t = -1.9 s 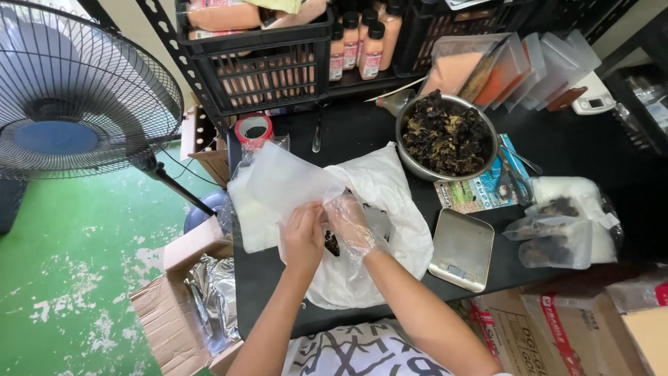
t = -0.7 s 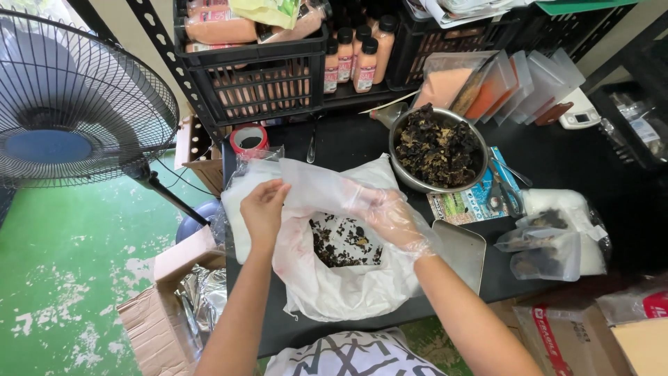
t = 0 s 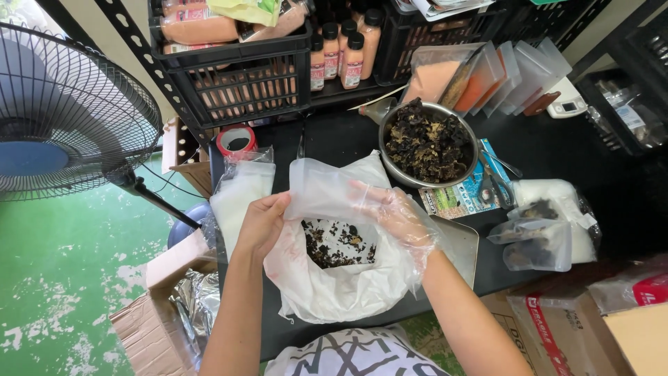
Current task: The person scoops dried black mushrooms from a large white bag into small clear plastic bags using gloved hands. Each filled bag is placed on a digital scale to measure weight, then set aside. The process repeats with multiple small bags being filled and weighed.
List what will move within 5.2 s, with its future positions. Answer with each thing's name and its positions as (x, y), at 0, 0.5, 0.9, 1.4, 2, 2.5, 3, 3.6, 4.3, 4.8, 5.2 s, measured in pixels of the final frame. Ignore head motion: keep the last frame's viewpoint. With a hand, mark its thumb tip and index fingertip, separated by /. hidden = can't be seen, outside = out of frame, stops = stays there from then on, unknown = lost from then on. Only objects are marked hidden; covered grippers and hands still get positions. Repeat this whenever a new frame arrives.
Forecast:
small clear plastic pouch: (329, 194) (326, 196) (328, 199) (339, 196) (336, 214) (401, 247) (406, 256) (401, 309) (398, 313) (402, 304) (401, 303)
clump of dried black mushrooms: hidden hidden hidden hidden hidden (455, 147) (425, 186) (419, 248) (426, 264) (422, 256) (419, 249)
left hand: (290, 197)/(294, 189) (284, 195)/(295, 202) (288, 202)/(288, 195) (291, 191)/(301, 201) (385, 208)/(392, 183) (405, 237)/(397, 207) (407, 237)/(405, 211) (406, 282)/(396, 256) (395, 266)/(389, 274) (399, 275)/(397, 265) (387, 263)/(388, 268)
right hand: (343, 209)/(345, 187) (362, 211)/(350, 191) (347, 208)/(346, 195) (358, 207)/(359, 194) (415, 175)/(410, 177) (459, 138)/(455, 140) (442, 171)/(425, 178) (438, 251)/(410, 245) (441, 274)/(408, 262) (431, 255)/(394, 245) (430, 254)/(396, 233)

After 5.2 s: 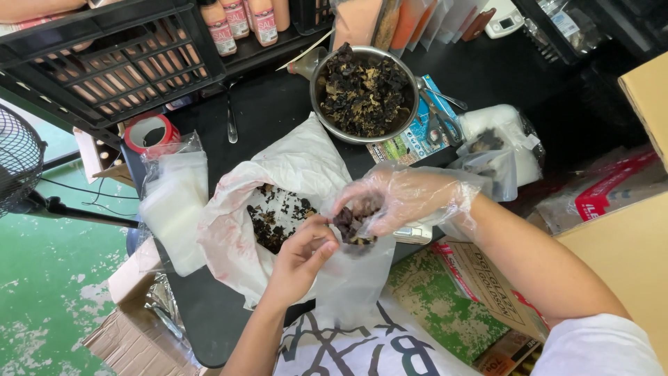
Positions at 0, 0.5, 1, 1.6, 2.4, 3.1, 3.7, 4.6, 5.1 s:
small clear plastic pouch: (352, 280) (346, 279) (346, 286) (341, 289) (335, 283) (336, 281) (333, 264) (336, 167) (290, 154)
clump of dried black mushrooms: (356, 225) (350, 225) (346, 226) (350, 238) (349, 232) (339, 249) (336, 244) (324, 163) (285, 144)
left hand: (331, 242)/(333, 247) (333, 242)/(330, 249) (327, 239)/(328, 243) (328, 241)/(326, 243) (324, 241)/(325, 241) (320, 232)/(324, 238) (322, 202)/(323, 209) (249, 121)/(230, 95) (313, 194)/(334, 156)
right hand: (367, 227)/(329, 212) (355, 230)/(332, 206) (359, 240)/(333, 215) (369, 251)/(329, 231) (360, 248)/(326, 233) (346, 254)/(321, 250) (348, 229)/(328, 220) (381, 185)/(357, 171) (332, 219)/(325, 213)

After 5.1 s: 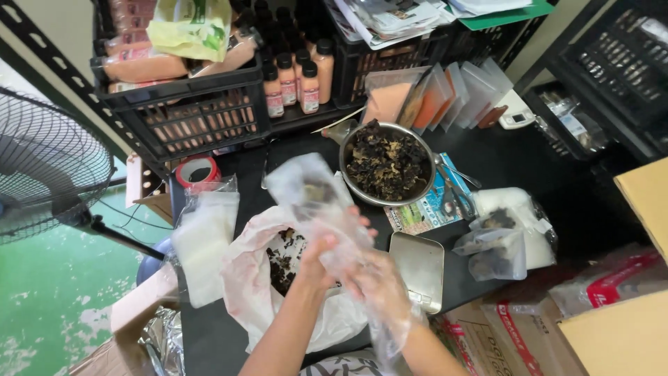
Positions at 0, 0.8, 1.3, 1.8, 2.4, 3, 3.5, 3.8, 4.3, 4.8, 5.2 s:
small clear plastic pouch: (318, 204) (313, 205) (340, 223) (344, 239) (325, 211) (334, 283) (326, 269) (321, 261) (314, 248) (325, 241) (340, 236)
clump of dried black mushrooms: (315, 194) (310, 193) (327, 206) (327, 222) hidden hidden hidden hidden hidden hidden hidden
left hand: (334, 239)/(356, 210) (345, 252)/(360, 215) (290, 187)/(315, 190) (322, 224)/(311, 205) (290, 216)/(293, 202) (316, 284)/(341, 283) unknown
right hand: (346, 268)/(340, 261) (311, 282)/(324, 242) (338, 288)/(325, 236) (359, 265)/(346, 243) (402, 181)/(399, 183) (402, 179)/(401, 181) (405, 182)/(403, 179) (404, 180)/(402, 177) (404, 176)/(405, 176) (395, 168)/(403, 162) (378, 165)/(375, 152)

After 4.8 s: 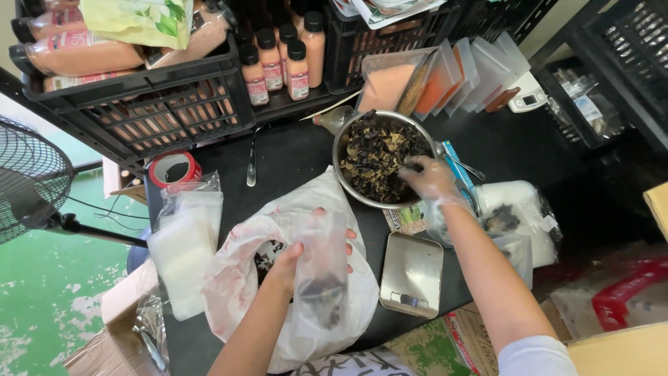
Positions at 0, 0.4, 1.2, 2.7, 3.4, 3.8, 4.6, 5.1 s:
small clear plastic pouch: (320, 272) (337, 262) (341, 334) (336, 350) (337, 338) (333, 308) (352, 316) (355, 351)
left hand: (299, 243)/(323, 209) (328, 225)/(344, 205) (336, 292)/(387, 292) (353, 347)/(349, 320) (350, 325)/(345, 307) (346, 294)/(342, 291) (371, 312)/(367, 302) (374, 347)/(370, 331)
right hand: (398, 174)/(408, 165) (382, 189)/(378, 165) (358, 265)/(339, 264) (344, 315)/(348, 311) (346, 307)/(358, 305) (406, 198)/(407, 195) (363, 267)/(350, 261) (371, 296)/(366, 294)

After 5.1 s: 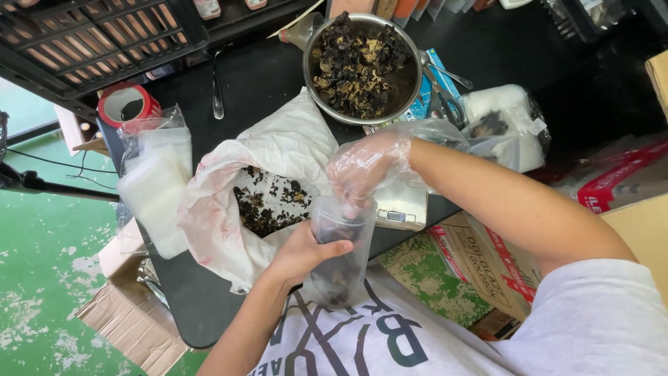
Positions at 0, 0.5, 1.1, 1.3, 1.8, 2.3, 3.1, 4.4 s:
small clear plastic pouch: (339, 253) (346, 260) (333, 255) (332, 258) (332, 261) (326, 258) (334, 258) (325, 258)
left hand: (358, 246)/(354, 233) (360, 255)/(360, 240) (352, 247)/(343, 235) (353, 251)/(345, 238) (351, 264)/(352, 242) (333, 244)/(321, 233) (321, 236)/(324, 228) (319, 234)/(320, 227)
right hand: (352, 200)/(348, 201) (363, 217)/(365, 214) (353, 218)/(360, 222) (350, 223)/(363, 217) (346, 225)/(356, 229) (334, 243)/(340, 243) (314, 211)/(315, 209) (322, 214)/(308, 194)

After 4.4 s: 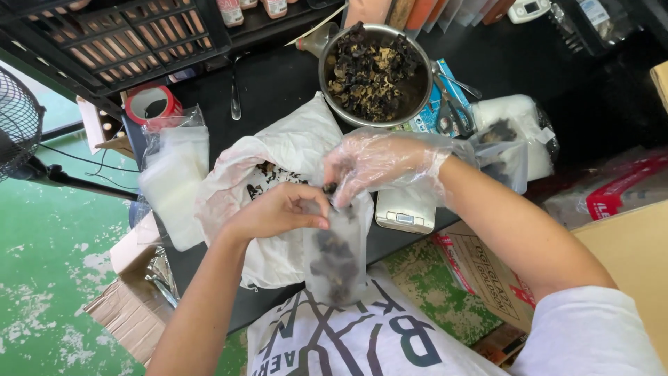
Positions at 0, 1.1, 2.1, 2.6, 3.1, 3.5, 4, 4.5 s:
small clear plastic pouch: (337, 251) (337, 256) (341, 257) (342, 249) (368, 258) (424, 184) (429, 178) (426, 178)
left hand: (332, 228)/(334, 221) (336, 237)/(340, 226) (339, 240)/(341, 231) (335, 258)/(329, 188) (380, 278)/(382, 258) (433, 202)/(433, 173) (422, 194)/(424, 146) (417, 195)/(419, 145)
right hand: (337, 206)/(323, 189) (325, 201)/(328, 216) (352, 212)/(342, 218) (357, 237)/(364, 239) (388, 256)/(403, 264) (446, 199)/(450, 199) (500, 169)/(490, 173) (494, 173)/(486, 175)

